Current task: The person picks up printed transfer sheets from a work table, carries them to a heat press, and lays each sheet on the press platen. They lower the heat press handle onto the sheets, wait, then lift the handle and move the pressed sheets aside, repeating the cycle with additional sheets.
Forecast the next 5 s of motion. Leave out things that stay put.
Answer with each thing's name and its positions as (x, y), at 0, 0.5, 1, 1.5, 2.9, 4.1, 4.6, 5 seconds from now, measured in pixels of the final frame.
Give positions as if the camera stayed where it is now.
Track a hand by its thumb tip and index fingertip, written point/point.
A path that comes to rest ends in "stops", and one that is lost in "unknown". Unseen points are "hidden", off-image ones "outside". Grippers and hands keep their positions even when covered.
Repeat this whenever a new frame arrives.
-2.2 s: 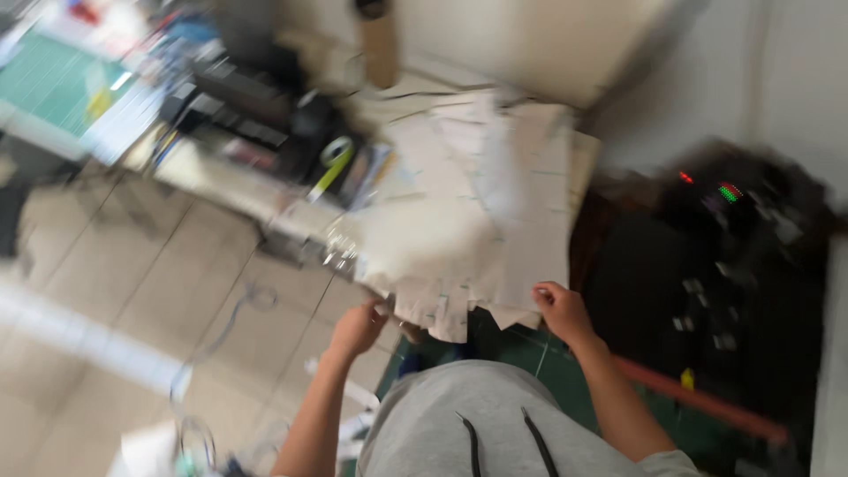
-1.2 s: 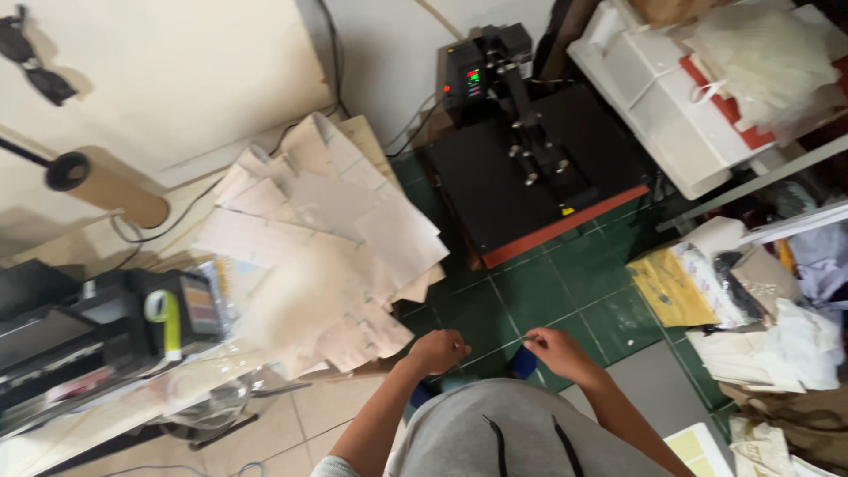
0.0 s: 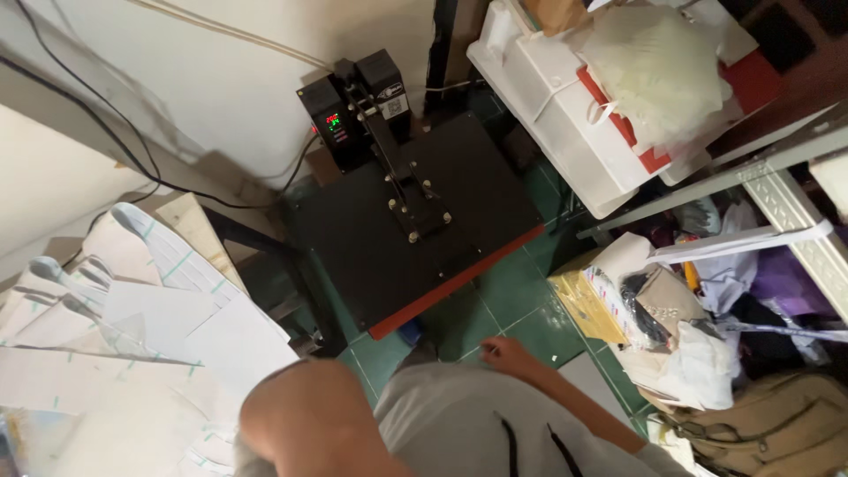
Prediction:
right hand: (477, 353)/(477, 340) (525, 293)/(526, 289) (503, 147)/(473, 187) (484, 226)/(464, 201) (497, 222)/(488, 223) (485, 298)/(482, 279) (432, 311)/(424, 293) (426, 311)/(420, 297)

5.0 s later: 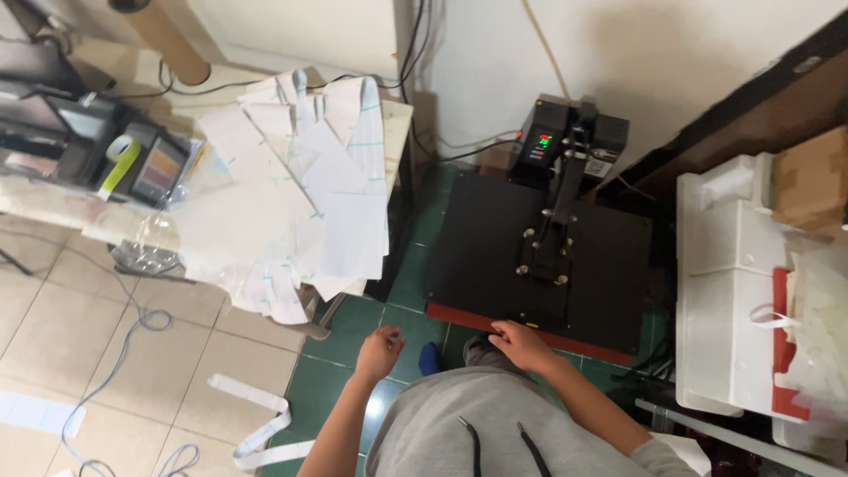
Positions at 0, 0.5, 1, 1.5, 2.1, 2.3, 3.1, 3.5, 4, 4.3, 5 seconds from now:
left hand: (402, 340)/(398, 332) (415, 355)/(415, 351) (458, 332)/(457, 326) (493, 354)/(493, 347) (497, 385)/(505, 381) (506, 386)/(504, 385) (511, 339)/(512, 319) (493, 318)/(494, 301) (498, 325)/(499, 306) (499, 314)/(497, 296) (520, 302)/(516, 289)
right hand: (490, 338)/(492, 323) (527, 373)/(533, 364) (551, 387)/(555, 381) (570, 398)/(573, 388) (591, 416)/(588, 400) (603, 425)/(600, 406) (599, 393)/(597, 383) (589, 371)/(587, 360) (592, 375)/(594, 361) (572, 346)/(571, 333) (584, 322)/(580, 311)

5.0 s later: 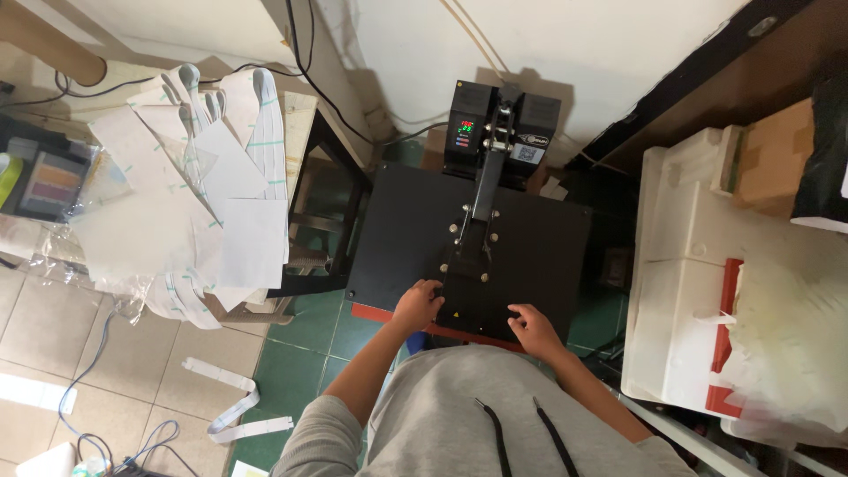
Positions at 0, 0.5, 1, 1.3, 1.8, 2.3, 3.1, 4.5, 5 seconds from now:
left hand: (442, 300)/(440, 285) (455, 311)/(455, 303) (454, 317)/(453, 310) (448, 320)/(448, 311) (436, 321)/(437, 314) (417, 329)/(417, 320) (426, 296)/(424, 279) (480, 341)/(483, 315) (423, 375)/(383, 334)
right hand: (509, 320)/(508, 307) (516, 329)/(514, 316) (511, 341)/(512, 329) (507, 341)/(508, 328) (499, 337)/(501, 322) (482, 335)/(485, 314) (533, 353)/(550, 337) (469, 347)/(443, 344) (424, 353)/(394, 369)

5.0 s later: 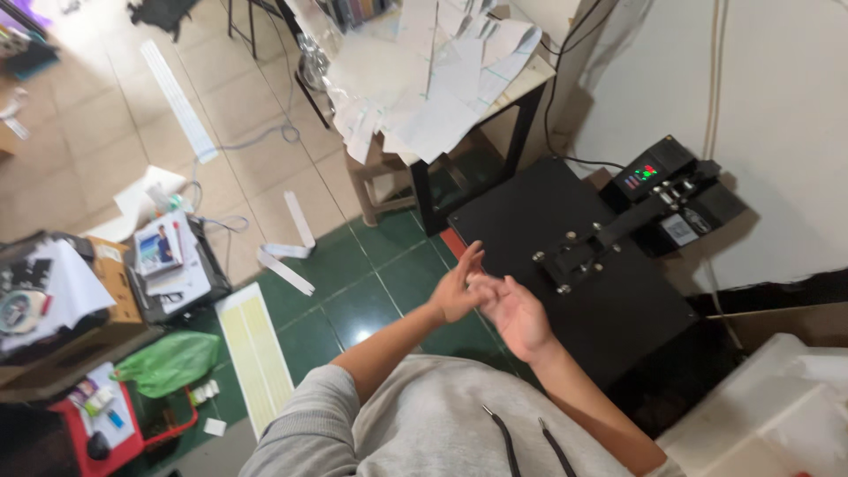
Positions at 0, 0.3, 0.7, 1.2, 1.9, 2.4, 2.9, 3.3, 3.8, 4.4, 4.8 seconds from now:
stack of cream translucent sheets: (371, 77) (371, 77) (371, 77) (371, 77) (370, 67) (390, 76) (372, 84) (375, 65) (370, 70) stops
left hand: (494, 290)/(484, 246) (473, 242)/(503, 263) (347, 194)/(377, 198) (350, 180)/(356, 182) (355, 80)/(334, 65) (356, 90)/(364, 81) (346, 92)/(357, 86) (361, 88)/(357, 108) (346, 144)/(354, 151) (344, 217)/(369, 205) (381, 249)/(388, 259)
right hand: (511, 274)/(474, 272) (458, 271)/(455, 239) (452, 248)/(455, 240) (468, 179)/(458, 187) (395, 84)/(418, 96) (397, 106)/(407, 110) (398, 100)/(418, 94) (400, 101)/(432, 93) (353, 176)/(372, 176) (363, 244)/(379, 242) (379, 303)/(395, 306)

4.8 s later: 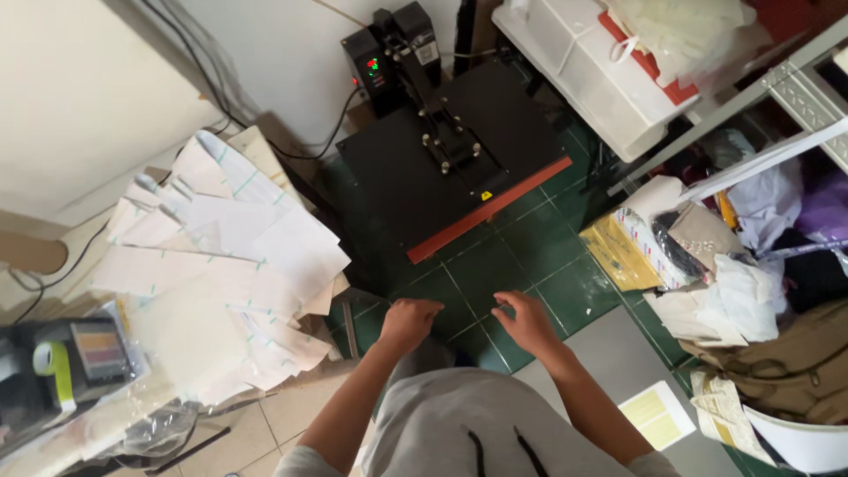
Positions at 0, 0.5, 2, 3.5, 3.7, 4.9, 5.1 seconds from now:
left hand: (431, 315)/(440, 307) (464, 251)/(462, 254) (462, 225)/(460, 222) (453, 197)/(464, 188) (461, 210)/(464, 210) (488, 233)/(485, 235) (497, 213)/(492, 213)
right hand: (493, 312)/(495, 295) (520, 273)/(524, 256) (497, 173)/(490, 167) (523, 188)/(526, 185) (520, 191)/(522, 188) (514, 186)/(514, 191) (514, 185)/(513, 186)

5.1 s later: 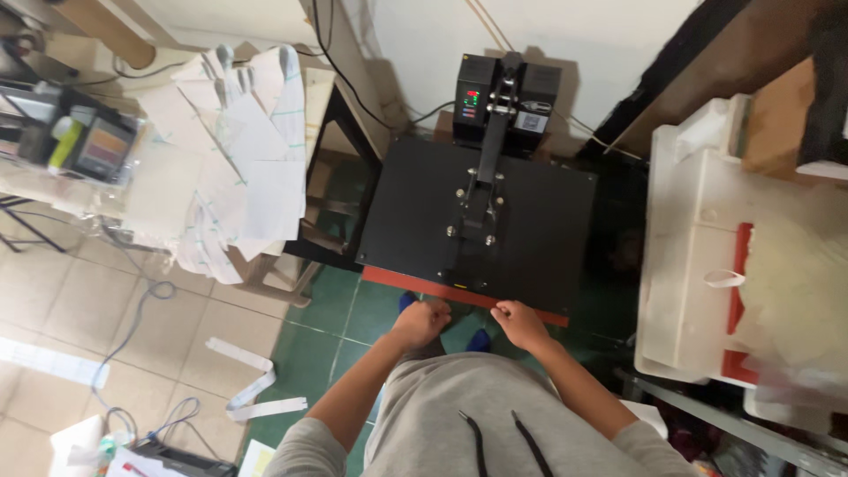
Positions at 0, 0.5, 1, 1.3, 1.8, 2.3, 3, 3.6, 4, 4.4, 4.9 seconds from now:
left hand: (447, 317)/(447, 311) (453, 450)/(507, 427) unknown
right hand: (489, 307)/(494, 304) (516, 309)/(524, 305) (504, 317)/(509, 315) (539, 268)/(494, 279) (540, 278)/(527, 282) (509, 303)/(509, 305) (519, 284)/(525, 282) (500, 310)/(511, 299) (501, 319)/(513, 307) (504, 329)/(516, 318) (507, 320)/(512, 313)

